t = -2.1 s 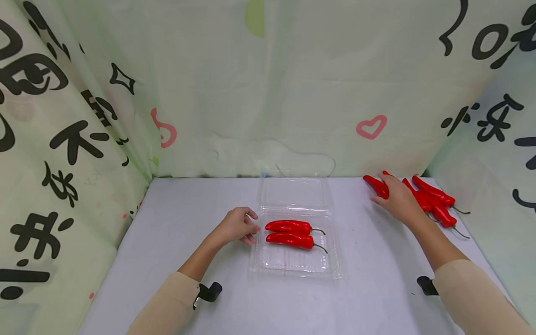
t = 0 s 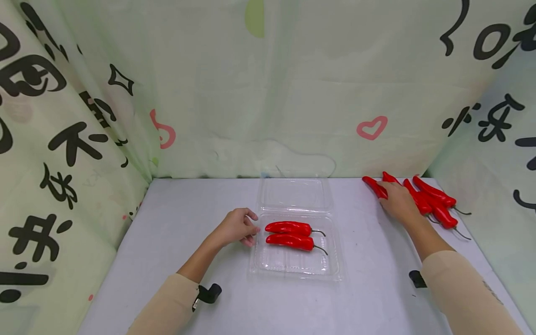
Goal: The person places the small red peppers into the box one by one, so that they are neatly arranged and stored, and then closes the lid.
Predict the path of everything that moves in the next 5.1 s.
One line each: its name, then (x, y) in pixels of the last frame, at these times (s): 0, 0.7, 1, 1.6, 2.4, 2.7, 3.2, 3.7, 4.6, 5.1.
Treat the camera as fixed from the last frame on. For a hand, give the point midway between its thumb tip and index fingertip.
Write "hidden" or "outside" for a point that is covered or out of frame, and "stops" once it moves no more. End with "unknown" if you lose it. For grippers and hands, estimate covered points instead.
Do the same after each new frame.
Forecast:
red chili pepper: (376, 188) (376, 183) (375, 182) (372, 187) (351, 200) (339, 205) (317, 214) (301, 228) (291, 247) (292, 251)
right hand: (385, 193) (385, 188) (384, 188) (381, 193) (364, 206) (353, 210) (332, 218) (316, 230) (308, 248) (309, 251)

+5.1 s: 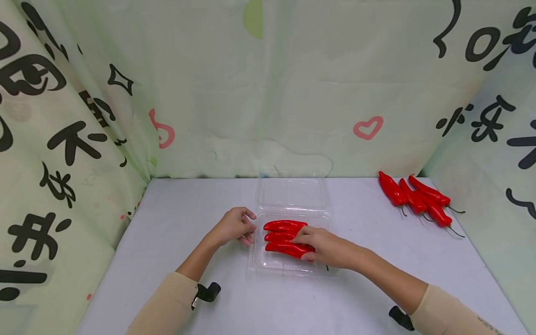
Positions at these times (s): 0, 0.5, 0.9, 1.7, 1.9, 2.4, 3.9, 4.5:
right hand: (307, 250) (306, 250) (307, 252) (308, 253) (309, 253) (310, 253) (344, 212) (374, 191)

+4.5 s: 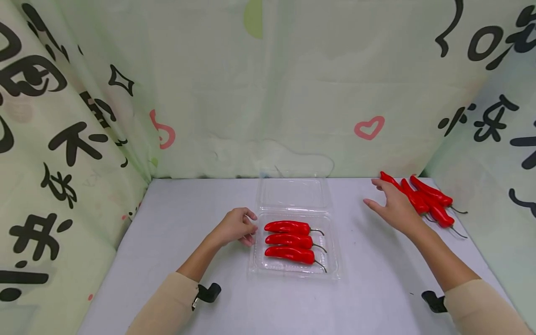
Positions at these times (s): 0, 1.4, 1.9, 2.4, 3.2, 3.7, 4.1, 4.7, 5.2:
red chili pepper: (392, 182) (391, 188) (386, 190) (380, 189) (376, 192) (374, 193) (371, 198) (361, 204) (341, 209)
right hand: (375, 192) (402, 192) (399, 193) (393, 196) (390, 197) (388, 200) (385, 204) (374, 210) (356, 214)

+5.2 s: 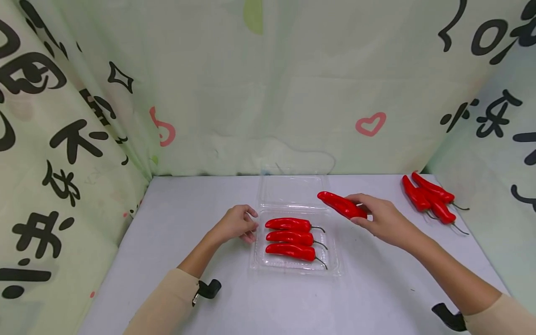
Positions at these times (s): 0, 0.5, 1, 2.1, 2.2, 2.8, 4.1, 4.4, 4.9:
red chili pepper: (343, 206) (321, 218) (302, 233) (289, 253) (288, 254) (288, 260) stops
right hand: (357, 211) (336, 222) (319, 234) (306, 254) (306, 255) (304, 260) (302, 259) (305, 258) (314, 256)

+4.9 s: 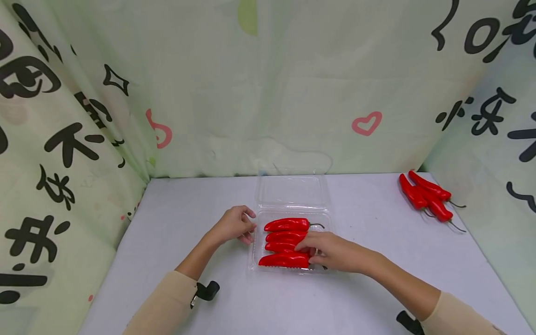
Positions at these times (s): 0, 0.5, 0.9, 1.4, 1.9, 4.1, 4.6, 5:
red chili pepper: (413, 194) (413, 194) (413, 194) (413, 194) (413, 194) (403, 191) (403, 194) (400, 196)
right hand: (312, 256) (317, 248) (336, 228) (366, 206) (392, 193) (415, 195) (413, 196) (413, 200)

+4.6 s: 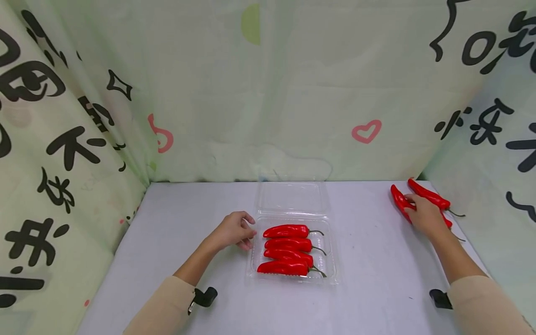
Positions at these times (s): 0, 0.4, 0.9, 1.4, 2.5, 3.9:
red chili pepper: (402, 203) (399, 204) (398, 203) (397, 202) (391, 202) (346, 205)
right hand: (413, 204) (413, 208) (410, 208) (410, 208) (405, 208) (360, 206)

